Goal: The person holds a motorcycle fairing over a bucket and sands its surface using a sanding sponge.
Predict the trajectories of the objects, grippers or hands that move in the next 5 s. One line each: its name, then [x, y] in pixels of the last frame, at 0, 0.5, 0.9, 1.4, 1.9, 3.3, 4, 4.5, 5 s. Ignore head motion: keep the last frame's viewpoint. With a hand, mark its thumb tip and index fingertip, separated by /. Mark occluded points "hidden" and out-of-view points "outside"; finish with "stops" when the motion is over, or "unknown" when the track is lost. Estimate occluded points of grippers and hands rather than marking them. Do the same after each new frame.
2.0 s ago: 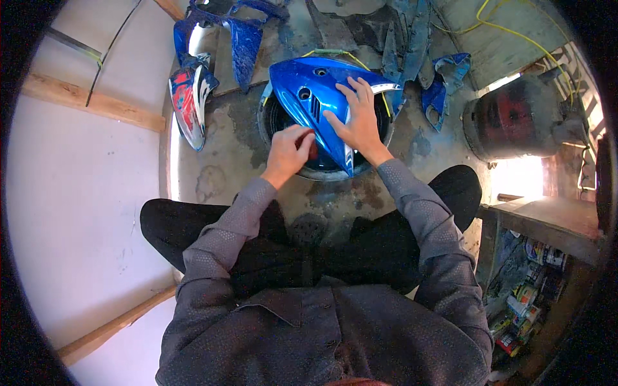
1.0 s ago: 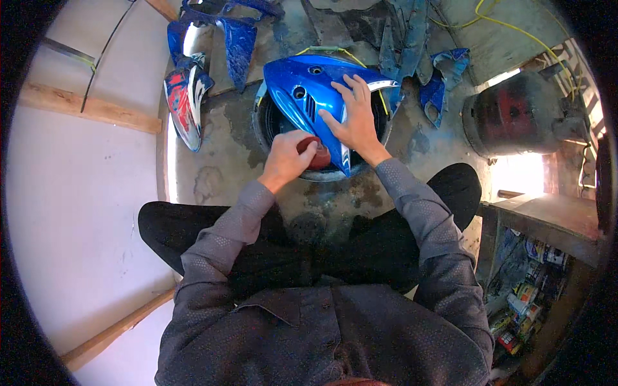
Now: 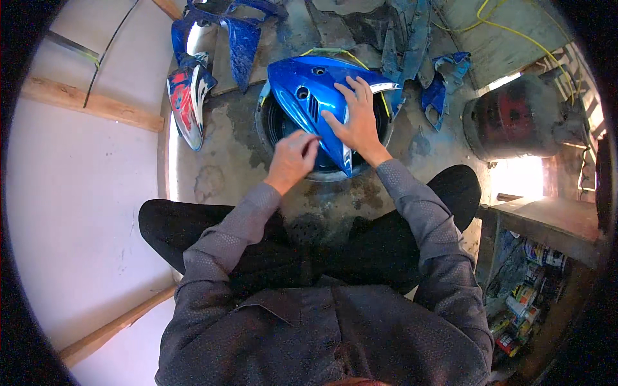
dark red sanding sponge: [309, 147] [306, 144] [319, 154] [297, 134] [318, 153] [322, 160] [319, 156] [306, 144] [316, 156]
left hand: [317, 139]/[317, 135] [311, 135]/[311, 131] [320, 140]/[319, 135] [308, 129]/[306, 126] [319, 142]/[318, 138] [327, 154]/[328, 149] [324, 144]/[322, 140] [312, 130]/[308, 127] [319, 142]/[317, 137]

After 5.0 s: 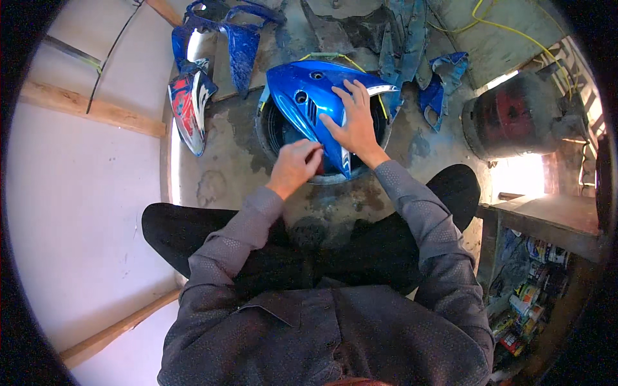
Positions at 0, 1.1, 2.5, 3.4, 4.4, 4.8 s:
dark red sanding sponge: [315, 159] [297, 143] [314, 156] [282, 131] [284, 134] [285, 143]
left hand: [317, 145]/[315, 140] [307, 134]/[305, 131] [314, 143]/[312, 139] [285, 117]/[281, 113] [296, 142]/[304, 128] [293, 143]/[300, 131]

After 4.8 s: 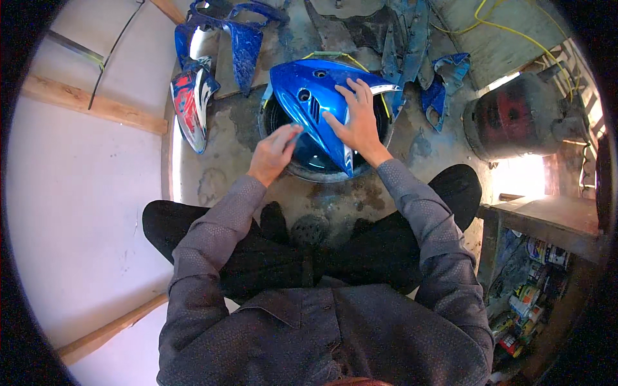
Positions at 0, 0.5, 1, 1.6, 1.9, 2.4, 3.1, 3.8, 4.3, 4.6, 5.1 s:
dark red sanding sponge: [290, 141] [308, 153] [316, 156] [280, 115] [290, 122] [297, 129] [292, 124] [298, 127] [290, 121] [295, 130] [287, 117]
left hand: [297, 141]/[304, 129] [310, 155]/[318, 143] [310, 146]/[321, 138] [288, 123]/[297, 113] [290, 124]/[301, 115] [297, 136]/[307, 126] [295, 129]/[304, 121] [297, 128]/[306, 121] [295, 126]/[304, 115] [298, 135]/[309, 127] [290, 123]/[298, 114]

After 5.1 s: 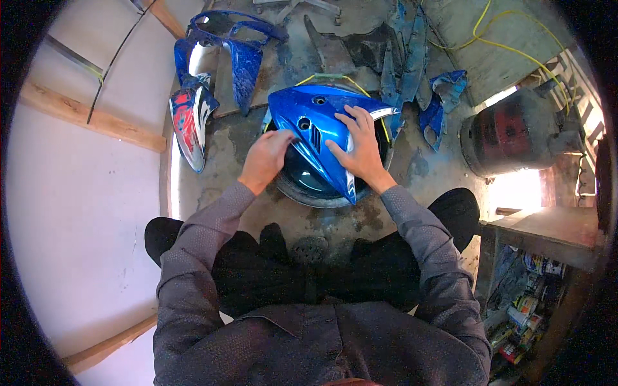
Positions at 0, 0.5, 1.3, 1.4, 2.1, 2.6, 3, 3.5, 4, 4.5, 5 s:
dark red sanding sponge: [287, 142] [302, 162] [300, 157] [316, 174] [304, 151] [313, 163] [316, 162] [297, 143] [294, 150] [306, 152] [308, 161]
left hand: [290, 148]/[298, 138] [301, 166]/[313, 157] [298, 160]/[305, 152] [310, 173]/[319, 166] [302, 152]/[307, 145] [312, 156]/[315, 153] [313, 158]/[317, 153] [298, 143]/[302, 137] [299, 151]/[302, 144] [308, 152]/[309, 145] [306, 160]/[313, 151]
right hand: [329, 141]/[339, 112] [330, 141]/[338, 113] [330, 141]/[339, 112] [331, 140]/[340, 112] [330, 136]/[352, 107] stops

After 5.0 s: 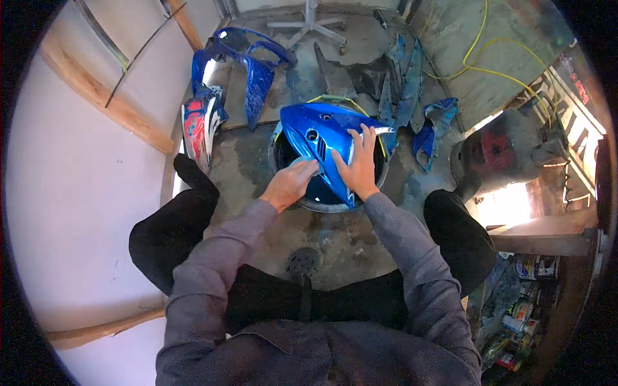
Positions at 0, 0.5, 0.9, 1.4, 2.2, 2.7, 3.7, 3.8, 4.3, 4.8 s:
dark red sanding sponge: [312, 171] [304, 156] [304, 167] [318, 174] [307, 162] [296, 154] [318, 177] [299, 157] [308, 172] [318, 181]
left hand: [310, 170]/[317, 161] [306, 161]/[312, 153] [306, 172]/[315, 164] [314, 175]/[320, 168] [305, 163]/[312, 156] [303, 159]/[307, 151] [314, 176]/[321, 168] [304, 162]/[309, 154] [309, 175]/[316, 164] [316, 181]/[323, 172]

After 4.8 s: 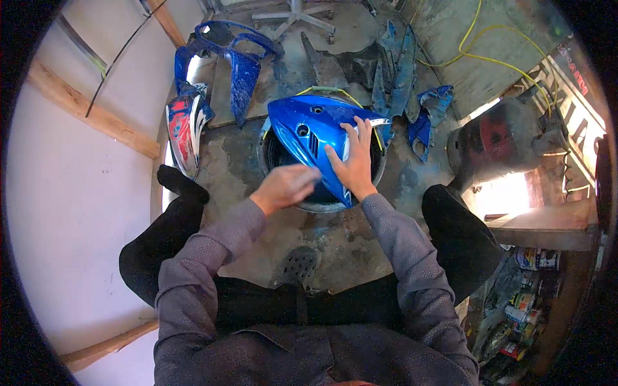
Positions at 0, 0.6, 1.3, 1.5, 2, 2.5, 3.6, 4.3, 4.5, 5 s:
dark red sanding sponge: [311, 179] [310, 176] [301, 171] [289, 160] [311, 180] [283, 156] [263, 131] [281, 127] [308, 175] [290, 157]
left hand: [309, 179]/[316, 169] [309, 178]/[313, 168] [303, 174]/[308, 163] [296, 161]/[300, 152] [307, 176]/[313, 167] [295, 159]/[298, 149] [270, 127]/[264, 117] [275, 125]/[284, 120] [296, 167]/[308, 165] [283, 154]/[297, 149]

